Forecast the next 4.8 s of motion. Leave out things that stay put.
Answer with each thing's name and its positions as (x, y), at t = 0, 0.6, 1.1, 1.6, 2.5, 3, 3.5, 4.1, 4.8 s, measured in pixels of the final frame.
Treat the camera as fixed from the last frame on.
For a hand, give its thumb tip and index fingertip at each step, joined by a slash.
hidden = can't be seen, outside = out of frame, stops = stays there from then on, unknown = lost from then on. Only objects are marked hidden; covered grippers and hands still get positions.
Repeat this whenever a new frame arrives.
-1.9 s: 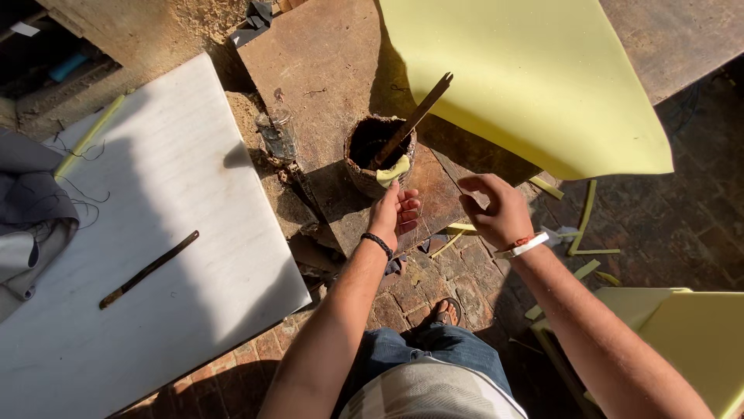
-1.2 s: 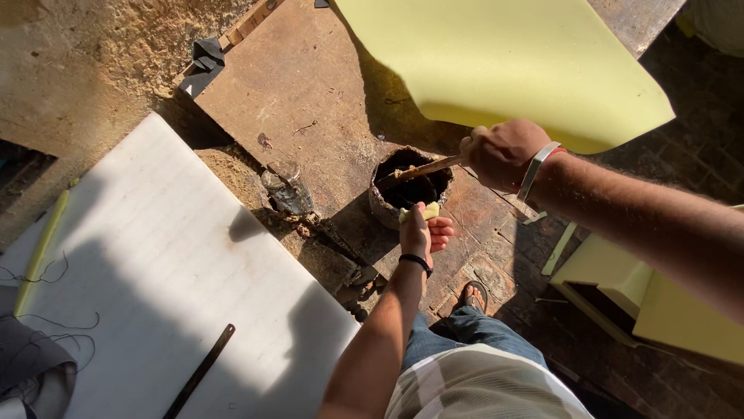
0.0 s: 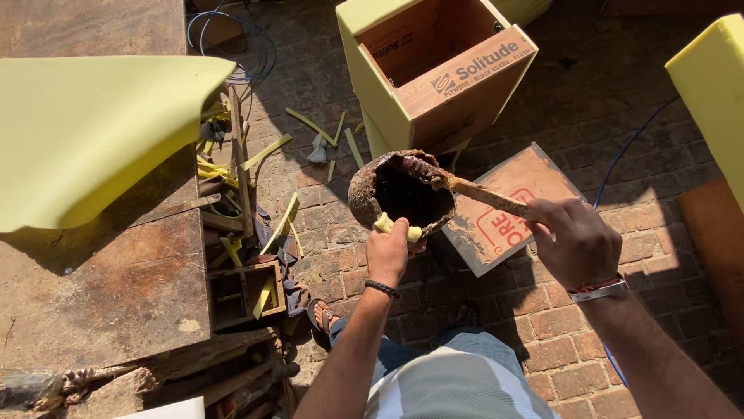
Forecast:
glue can with foam grip: (402, 196) (497, 223) (474, 229) (454, 245) (442, 256) (455, 252) (478, 238) (483, 242) (479, 250)
wooden glue stick: (471, 190) (584, 253) (557, 181) (510, 196) (485, 243) (512, 268) (579, 224) (571, 175) (601, 210)
left hand: (401, 218)/(414, 234) (488, 241)/(493, 264) (471, 250)/(480, 267) (454, 266)/(465, 280) (440, 276)/(452, 288) (454, 273)/(464, 285) (474, 260)/(484, 274) (481, 263)/(490, 278) (478, 271)/(488, 285)
right hand: (527, 223)/(534, 206) (637, 296)/(633, 291) (580, 205)/(583, 205) (540, 217)/(541, 213) (519, 259)/(520, 255) (561, 287)/(562, 284) (610, 263)/(611, 262) (604, 204)/(606, 203) (633, 245)/(636, 243)

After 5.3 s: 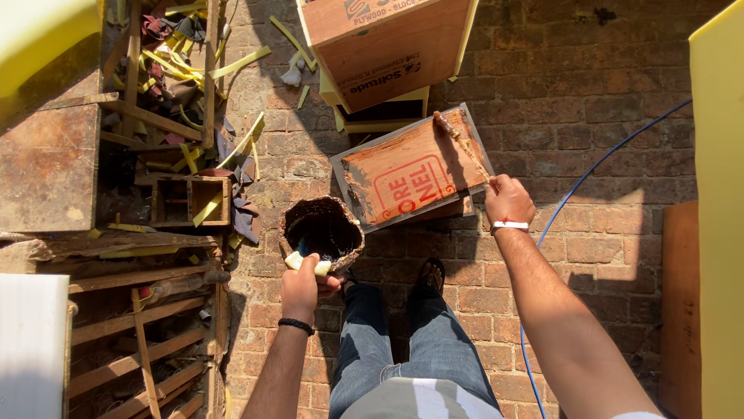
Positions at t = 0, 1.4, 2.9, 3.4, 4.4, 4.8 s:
glue can with foam grip: (321, 234) (319, 230) (328, 219) (328, 211) (253, 205) (151, 185)
wooden glue stick: (463, 145) (398, 198) (490, 179) (469, 213) (257, 189) (100, 203)
left hand: (313, 255)/(328, 269) (307, 252)/(324, 266) (320, 236)/(334, 250) (320, 232)/(335, 245) (214, 230)/(235, 245) (89, 215)/(129, 226)
right hand: (486, 184)/(492, 181) (443, 218)/(442, 214) (509, 222)/(508, 222) (496, 244)/(498, 243) (318, 196)/(322, 183) (49, 209)/(35, 197)

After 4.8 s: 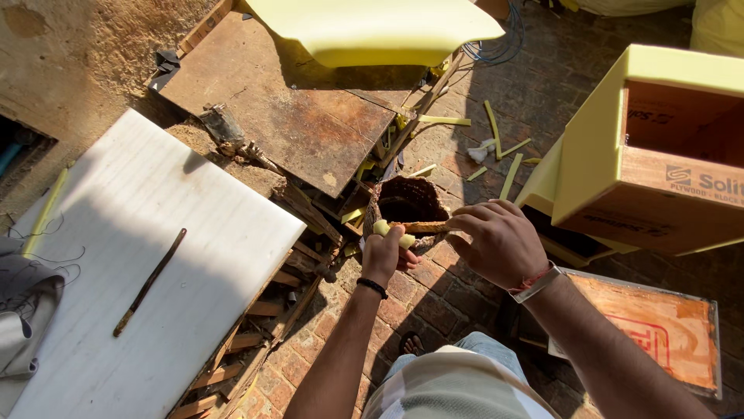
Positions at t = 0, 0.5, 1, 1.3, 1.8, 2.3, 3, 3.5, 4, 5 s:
glue can with foam grip: (407, 211) (303, 147) (274, 128) (278, 134) (289, 132) (289, 132) (289, 132) (289, 132) (289, 132) hidden
wooden glue stick: (423, 227) (302, 80) (302, 80) (302, 80) (302, 80) (302, 80) hidden hidden hidden hidden
yellow foam sheet: (372, 26) (372, 26) (365, 26) (396, 19) (540, 76) outside outside outside (682, 411) (623, 348)
left hand: (398, 225)/(411, 249) (298, 142)/(317, 155) (275, 116)/(296, 122) (272, 121)/(302, 129) (305, 130)/(321, 136) (419, 211)/(432, 194) outside/(637, 405) (652, 413)/(648, 403) (637, 394)/(629, 388) (535, 333)/(524, 328)
right hand: (451, 235)/(448, 221) (449, 113)/(448, 111) (442, 32)/(446, 45) outside (639, 81)/(658, 35) outside outside outside outside (657, 301)/(656, 290)

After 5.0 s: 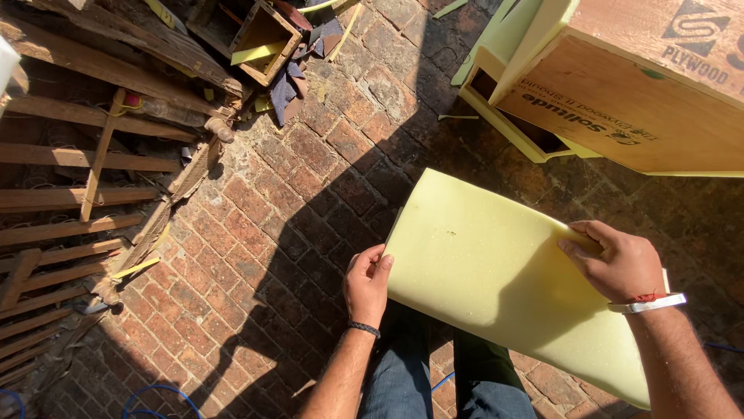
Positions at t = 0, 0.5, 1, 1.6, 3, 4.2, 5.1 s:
yellow foam sheet: (511, 279) (519, 287) (525, 286) (533, 306) (498, 305) (504, 279) (564, 264)
left hand: (390, 254)/(383, 245) (383, 279)/(377, 271) (386, 282)/(381, 275) (427, 268)/(403, 231) (530, 276)/(520, 226) (524, 336)/(525, 284) (402, 299)/(394, 294)
right hand: (562, 244)/(574, 227) (566, 251)/(576, 231) (568, 252)/(577, 232) (557, 256)/(562, 236) (616, 281)/(644, 289) (546, 292)/(579, 258) (544, 306)/(583, 274)

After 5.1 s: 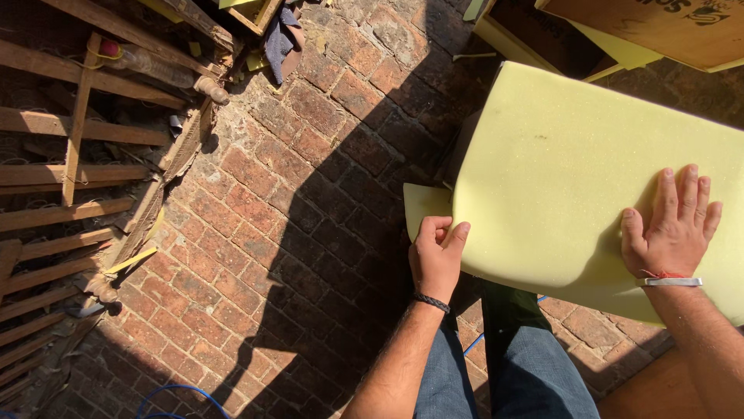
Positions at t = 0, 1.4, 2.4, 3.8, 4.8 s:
yellow foam sheet: (604, 192) (591, 206) (568, 176) stops
left hand: (465, 226)/(451, 226) (603, 221)/(599, 164) (412, 249)/(382, 213) outside outside
right hand: (627, 213)/(667, 173) (609, 218)/(648, 179) (602, 211)/(611, 179) outside outside

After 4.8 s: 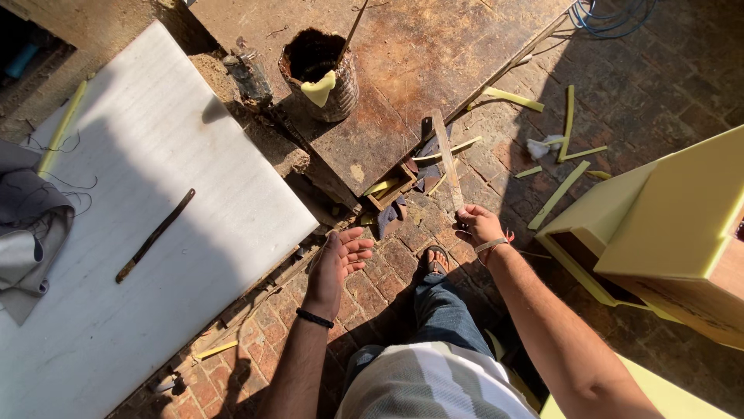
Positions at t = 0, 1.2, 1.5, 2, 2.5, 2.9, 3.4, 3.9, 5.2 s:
long flat metal knife blade: (448, 163) outside outside outside outside outside outside outside outside
left hand: (330, 232)/(361, 230) outside outside outside outside outside outside outside outside
right hand: (456, 203)/(453, 204) outside outside outside outside outside outside outside outside

